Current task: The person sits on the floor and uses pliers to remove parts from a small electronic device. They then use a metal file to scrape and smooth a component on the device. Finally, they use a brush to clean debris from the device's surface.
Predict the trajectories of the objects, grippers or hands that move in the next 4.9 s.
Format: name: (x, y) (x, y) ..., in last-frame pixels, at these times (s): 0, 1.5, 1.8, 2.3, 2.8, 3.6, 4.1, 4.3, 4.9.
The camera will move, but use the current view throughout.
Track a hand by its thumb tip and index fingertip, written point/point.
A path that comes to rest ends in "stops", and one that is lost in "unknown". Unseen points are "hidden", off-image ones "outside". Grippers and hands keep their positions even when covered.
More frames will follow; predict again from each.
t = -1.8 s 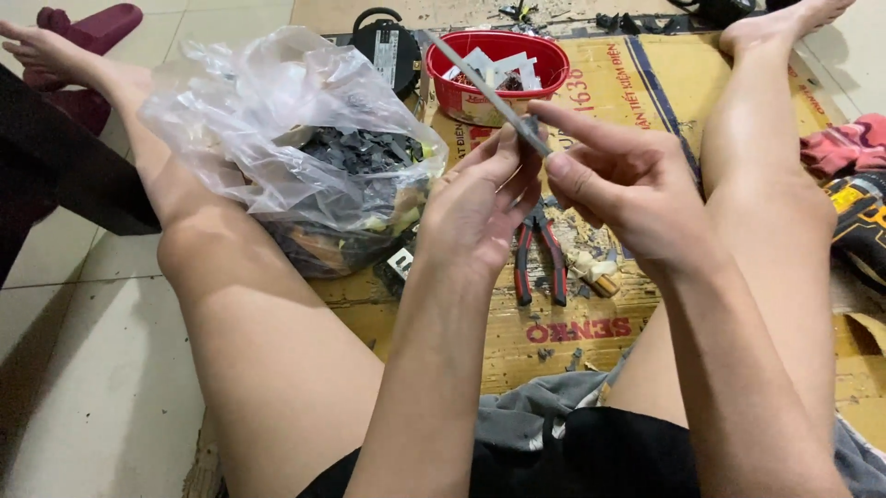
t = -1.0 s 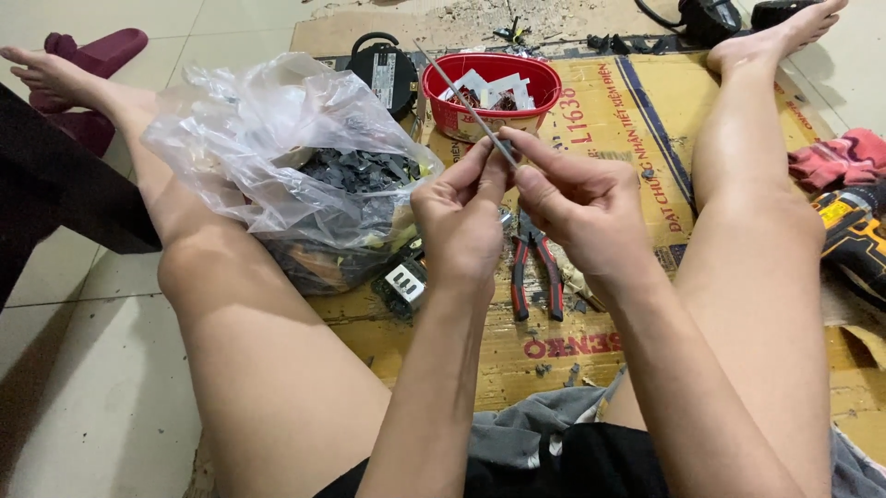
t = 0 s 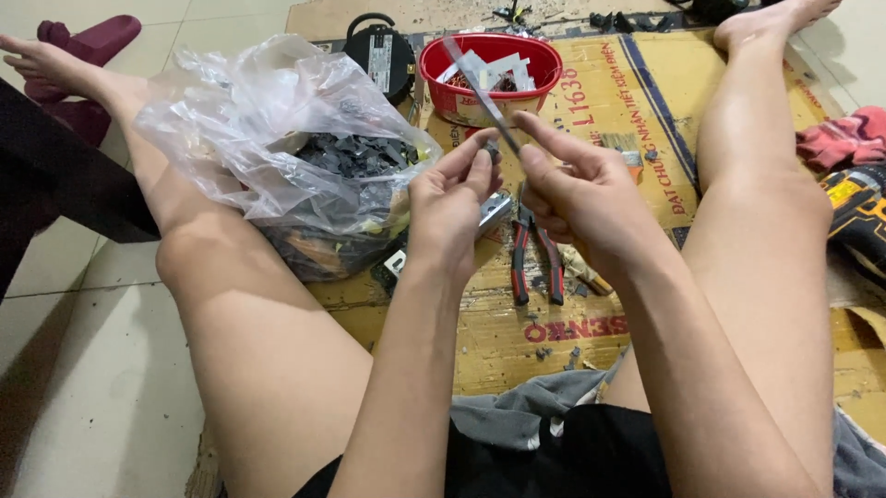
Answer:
knife with yellow handle: (507, 136) (516, 144) (473, 166) (466, 160) (475, 159) (469, 164) (474, 161) (469, 167) (476, 162)
small dark plastic component: (491, 148) (469, 170) (479, 172) (477, 166) (482, 170) (475, 168) (478, 166) (473, 170) (482, 176)
left hand: (485, 152)/(492, 132) (456, 165)/(461, 167) (469, 186)/(470, 177) (464, 176)/(458, 177) (469, 169)/(472, 175) (468, 173)/(461, 168) (473, 167)/(462, 161) (474, 174)/(463, 165) (480, 178)/(466, 166)
right hand: (524, 147)/(512, 119) (527, 153)/(505, 162) (487, 180)/(489, 148) (482, 186)/(485, 156) (489, 183)/(490, 157) (477, 177)/(480, 152) (487, 173)/(486, 151) (485, 180)/(484, 160) (497, 176)/(489, 157)

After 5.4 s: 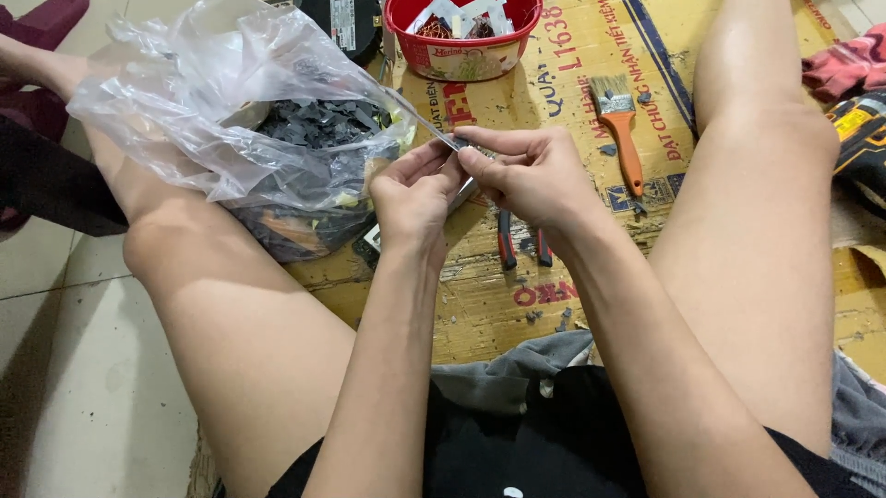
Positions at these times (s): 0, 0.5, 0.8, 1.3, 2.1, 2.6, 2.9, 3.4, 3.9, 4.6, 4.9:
knife with yellow handle: (446, 140) (451, 129) (447, 138) (446, 130) (451, 124) (443, 125) (445, 125) (461, 115) (443, 127) (442, 118) (435, 122)
small dark plastic component: (458, 144) (464, 138) (461, 141) (463, 137) (466, 136) (457, 132) (460, 135) (467, 137) (455, 127) stops
left hand: (463, 151)/(442, 142) (469, 148)/(443, 135) (463, 151)/(437, 136) (463, 149)/(440, 134) (457, 131)/(470, 145) (450, 139)/(455, 138) (450, 144)/(456, 140) (454, 135)/(454, 128) (440, 123)/(454, 134) (442, 132)/(439, 127) (440, 135)/(450, 134)
right hand: (460, 154)/(459, 128) (464, 142)/(466, 122) (461, 154)/(463, 130) (463, 146)/(468, 127) (468, 138)/(469, 124) (456, 140)/(461, 121) (456, 146)/(458, 127) (477, 131)/(479, 110) (457, 134)/(449, 113) (453, 132)/(451, 116) (450, 143)/(451, 124)

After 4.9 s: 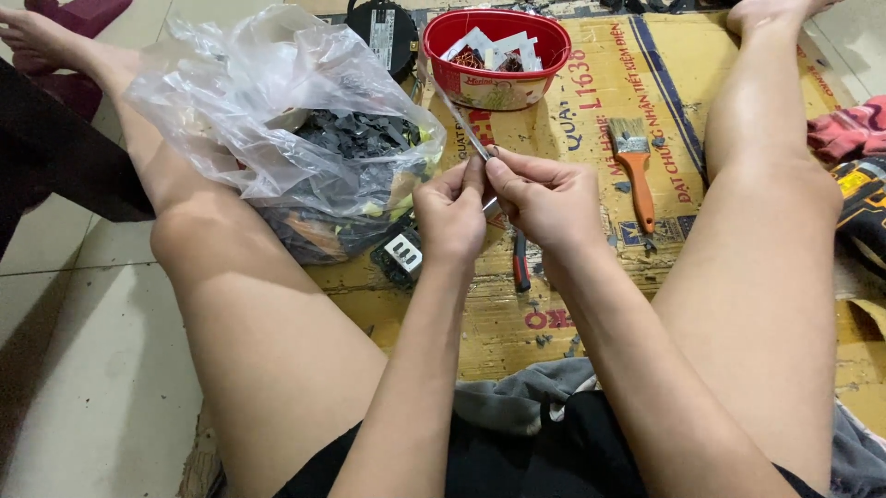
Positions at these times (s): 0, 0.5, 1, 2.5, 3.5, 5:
knife with yellow handle: (478, 144) (480, 138) (524, 136) (476, 165) (472, 157) (533, 145)
left hand: (476, 156)/(484, 156) (480, 154)/(493, 156) (482, 162)/(475, 157) (480, 169)/(479, 163) (480, 176)/(472, 166) (491, 167)/(481, 151)
right hand: (490, 165)/(492, 148) (496, 156)/(505, 137) (538, 141)/(531, 186) (490, 186)/(498, 148) (484, 179)/(493, 153) (544, 154)/(524, 170)

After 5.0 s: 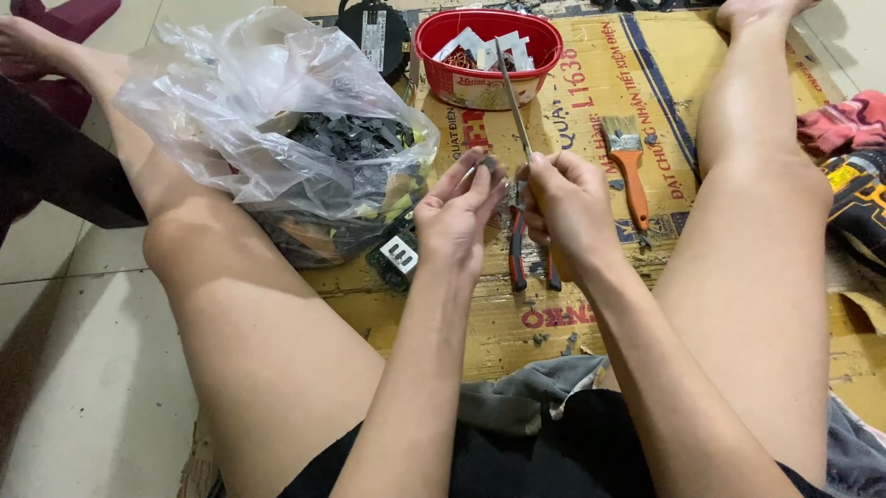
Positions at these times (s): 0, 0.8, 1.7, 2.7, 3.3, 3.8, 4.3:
knife with yellow handle: (526, 145) (471, 163) (472, 162) (449, 153) (455, 154) (473, 150) (476, 146)
small dark plastic component: (487, 163) (480, 164) (479, 160) (458, 156) (464, 161) (481, 160) (484, 155)
left hand: (485, 168)/(474, 152) (465, 161)/(478, 158) (465, 157)/(465, 156) (452, 164)/(445, 150) (466, 174)/(456, 163) (482, 173)/(465, 163) (483, 164)/(469, 157)
right hand: (537, 154)/(518, 170) (489, 183)/(479, 143) (490, 181)/(486, 141) (469, 179)/(459, 137) (466, 176)/(462, 139) (486, 174)/(484, 147) (485, 166)/(496, 142)

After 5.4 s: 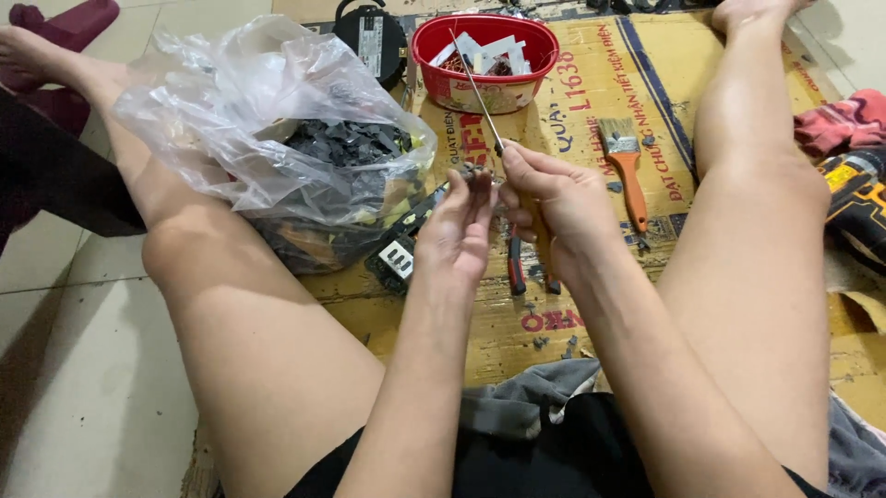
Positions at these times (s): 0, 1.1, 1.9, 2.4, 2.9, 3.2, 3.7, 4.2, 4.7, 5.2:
knife with yellow handle: (497, 140) (549, 156) (542, 158) (575, 154) (540, 146) (494, 162) (494, 163) (498, 162) (486, 165) (488, 157)
small dark plastic component: (478, 174) (477, 176) (496, 176) (498, 173) (495, 172) (490, 160) (493, 158) (495, 156) (488, 154) (485, 158)
left hand: (453, 174)/(463, 179) (448, 164)/(468, 176) (480, 159)/(486, 165) (487, 169)/(487, 160) (506, 180)/(480, 154) (492, 169)/(470, 153) (483, 160)/(481, 153) (489, 162)/(479, 152) (484, 163)/(477, 153) (483, 170)/(472, 157)
right hand: (508, 151)/(505, 139) (515, 187)/(515, 176) (530, 194)/(524, 190) (541, 170)/(544, 180) (561, 126)/(511, 148) (512, 169)/(494, 142) (515, 177)/(500, 140) (523, 180)/(512, 149) (502, 180)/(492, 145) (501, 170)/(486, 139)

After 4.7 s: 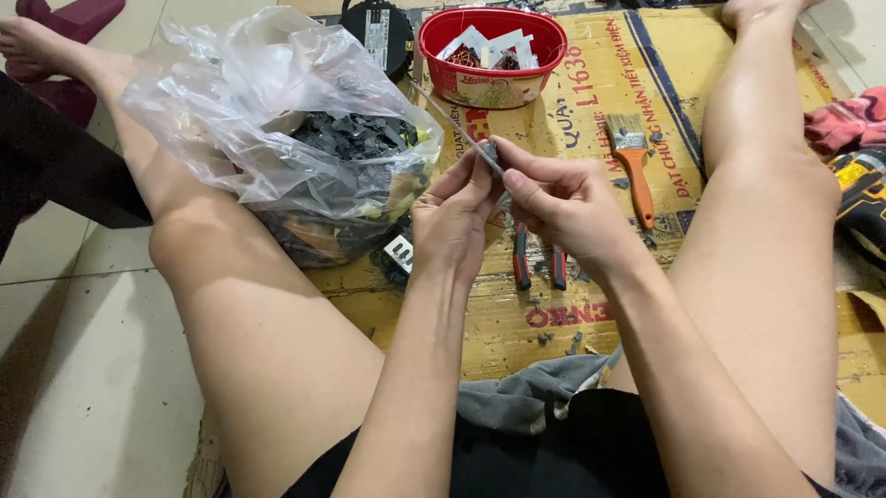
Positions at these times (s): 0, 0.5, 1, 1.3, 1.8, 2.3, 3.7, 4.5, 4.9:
knife with yellow handle: (489, 160) (491, 152) (471, 159) (470, 156) (457, 158) (458, 157) (487, 153) (470, 167) (473, 166)
small dark plastic component: (490, 149) (487, 154) (470, 148) (467, 148) (466, 158) (467, 161) (488, 164) (480, 168) (487, 173)
left hand: (487, 159)/(479, 148) (486, 166)/(474, 153) (470, 160)/(459, 142) (468, 164)/(460, 146) (466, 168)/(458, 151) (469, 174)/(457, 157) (487, 172)/(479, 162) (479, 179)/(462, 162) (484, 181)/(467, 166)
right hand: (505, 176)/(495, 140) (504, 165)/(489, 134) (488, 171)/(474, 128) (490, 172)/(475, 134) (481, 178)/(471, 140) (476, 175)/(467, 137) (503, 164)/(495, 152) (490, 188)/(478, 156) (499, 191)/(489, 161)

